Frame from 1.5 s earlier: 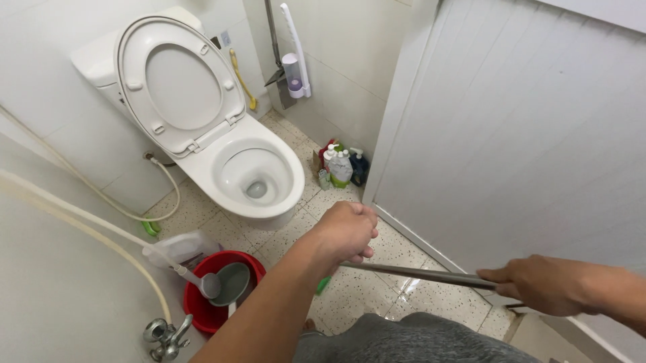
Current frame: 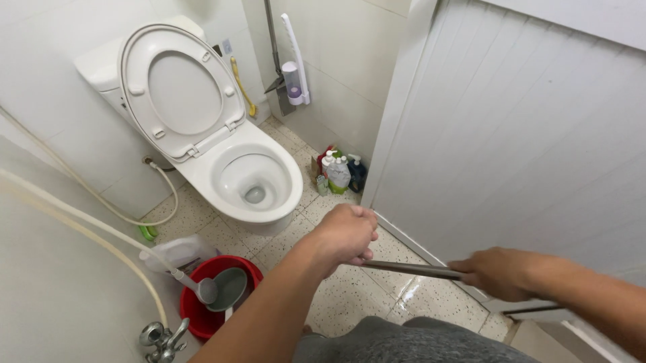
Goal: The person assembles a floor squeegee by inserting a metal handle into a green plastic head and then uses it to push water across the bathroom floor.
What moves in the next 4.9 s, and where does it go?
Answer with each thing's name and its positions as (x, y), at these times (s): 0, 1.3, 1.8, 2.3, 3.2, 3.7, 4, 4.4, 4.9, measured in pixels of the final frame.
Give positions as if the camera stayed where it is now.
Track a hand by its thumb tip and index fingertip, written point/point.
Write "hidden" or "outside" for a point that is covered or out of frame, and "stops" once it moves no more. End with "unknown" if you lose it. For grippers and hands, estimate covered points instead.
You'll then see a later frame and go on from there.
green floor squeegee with metal handle: (384, 265) (388, 258) (394, 269) (386, 257) (383, 259) (378, 245) (383, 265) (383, 246) (389, 268)
right hand: (454, 280)/(449, 269) (418, 271)/(414, 260) (487, 285)/(482, 275) (430, 269)/(424, 261) (428, 270)/(438, 284) (418, 258)/(408, 257) (451, 281)/(457, 289) (415, 256)/(406, 254) (468, 292)/(455, 280)

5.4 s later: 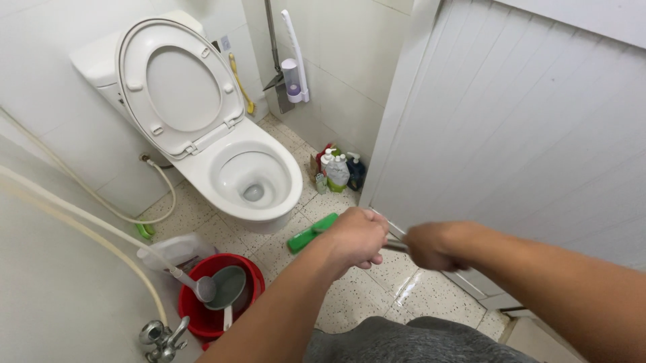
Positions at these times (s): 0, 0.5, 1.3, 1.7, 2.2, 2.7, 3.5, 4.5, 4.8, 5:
green floor squeegee with metal handle: (390, 244) (392, 250) (390, 251) (385, 255) (392, 250) (324, 222) (321, 212) (333, 244) (331, 231) (336, 250)
left hand: (384, 226)/(387, 232) (382, 237)/(398, 224) (376, 220)/(380, 245) (373, 214)/(374, 242) (385, 228)/(390, 240) (384, 197)/(388, 228) (364, 254)/(369, 242) (384, 266)/(388, 259) (375, 260)/(380, 253) (387, 278)/(391, 273)
right hand: (427, 258)/(428, 259) (444, 264)/(432, 259) (437, 271)/(432, 270) (450, 282)/(446, 271) (423, 267)/(418, 263) (380, 215)/(367, 237) (370, 244)/(382, 259) (376, 246)/(394, 257) (379, 248)/(394, 264) (386, 266)/(407, 290)

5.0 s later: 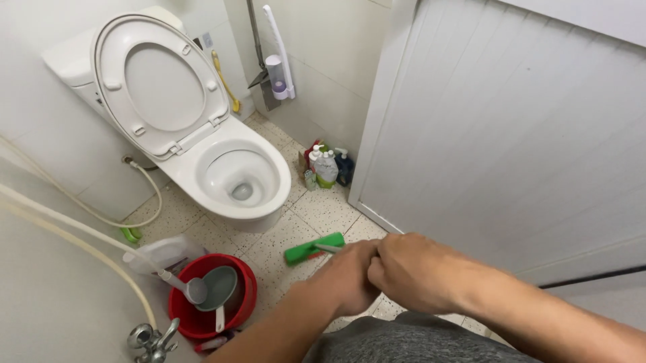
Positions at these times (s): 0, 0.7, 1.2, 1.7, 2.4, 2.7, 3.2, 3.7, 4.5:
green floor squeegee with metal handle: (327, 248) (319, 250) (316, 238) (310, 228) (309, 233) (310, 235) (310, 237) (347, 168) (364, 193)
left hand: (379, 274)/(383, 269) (374, 270)/(372, 264) (367, 264)/(368, 260) (362, 252)/(361, 250) (374, 253)/(364, 252) (376, 257)/(368, 257) (376, 259)/(366, 262) (363, 168)/(360, 181) (378, 197)/(367, 207)
right hand: (378, 261)/(399, 285) (370, 257)/(392, 275) (373, 253)/(397, 280) (366, 244)/(386, 269) (402, 193)/(423, 214) (401, 204)/(419, 223) (394, 201)/(431, 218) (356, 249)/(337, 185) (331, 309)/(341, 184)

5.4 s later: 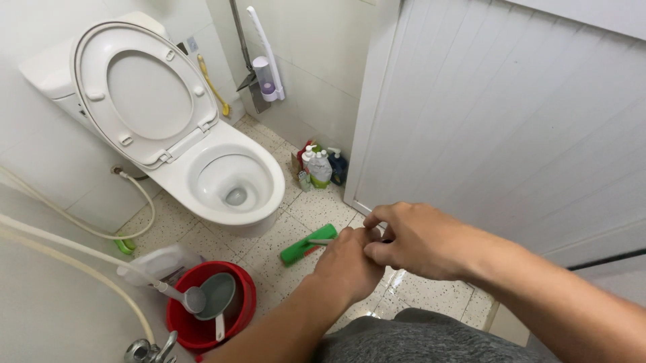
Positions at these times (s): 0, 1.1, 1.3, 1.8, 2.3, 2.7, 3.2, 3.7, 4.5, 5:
green floor squeegee with metal handle: (321, 242) (330, 241) (329, 230) (325, 232) (323, 215) (328, 233) (323, 215) (335, 224) (389, 237) (424, 234)
left hand: (376, 251)/(377, 257) (384, 266)/(379, 264) (372, 263)/(369, 260) (374, 257)/(370, 263) (363, 248)/(357, 235) (380, 252)/(371, 254) (360, 246)/(357, 234) (383, 246)/(376, 241) (475, 265)/(454, 264) (498, 265)/(479, 253)
right hand: (370, 247)/(373, 225) (373, 262)/(381, 226) (369, 257)/(377, 230) (362, 240)/(373, 228) (364, 245)/(372, 230) (364, 237)/(374, 233) (360, 242)/(365, 224) (377, 235)/(385, 231) (481, 252)/(476, 242) (524, 251)/(512, 244)

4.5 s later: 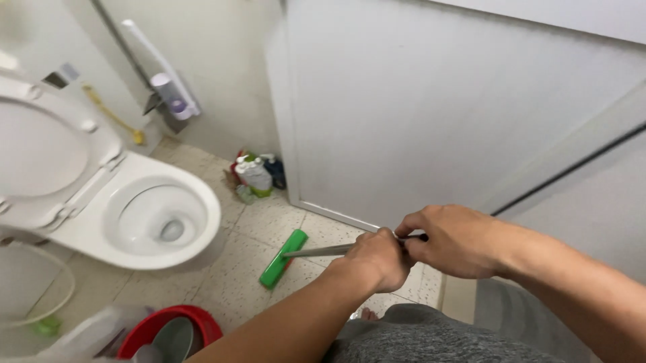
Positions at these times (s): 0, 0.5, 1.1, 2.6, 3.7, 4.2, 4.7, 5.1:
green floor squeegee with metal handle: (325, 251) (359, 237) (260, 240) (380, 237) (323, 226) (541, 235) (336, 251) (258, 251)
left hand: (408, 258)/(392, 258) (430, 248)/(414, 238) (304, 254)/(311, 238) (470, 251)/(446, 247) (385, 241)/(370, 217) (538, 266)/(518, 233) (443, 264)/(424, 244) (324, 259)/(311, 244)
right hand: (408, 247)/(405, 234) (446, 234)/(437, 226) (306, 245)/(314, 248) (482, 237)/(470, 230) (406, 230)/(393, 217) (570, 230)/(560, 229) (448, 239)/(441, 235) (330, 240)/(327, 233)

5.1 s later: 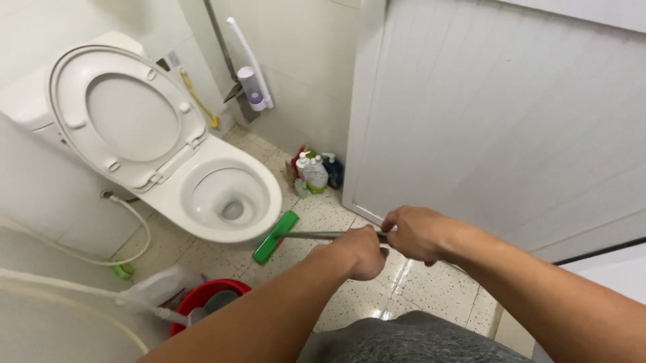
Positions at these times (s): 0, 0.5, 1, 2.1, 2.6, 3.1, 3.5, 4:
green floor squeegee with metal handle: (321, 235) (400, 254) (614, 302) (363, 251) (435, 274) (403, 247) (332, 218) (403, 252)
left hand: (384, 255)/(370, 239) (483, 289)/(463, 257) (596, 336)/(579, 295) (426, 271)/(425, 279) (566, 328)/(563, 295) (460, 292)/(448, 258) (372, 261)/(359, 228) (477, 290)/(468, 257)
right hand: (392, 237)/(388, 231) (511, 256)/(500, 250) outside/(640, 305) (449, 257)/(461, 261) outside (495, 256)/(482, 247) (390, 221)/(385, 224) (523, 268)/(505, 262)

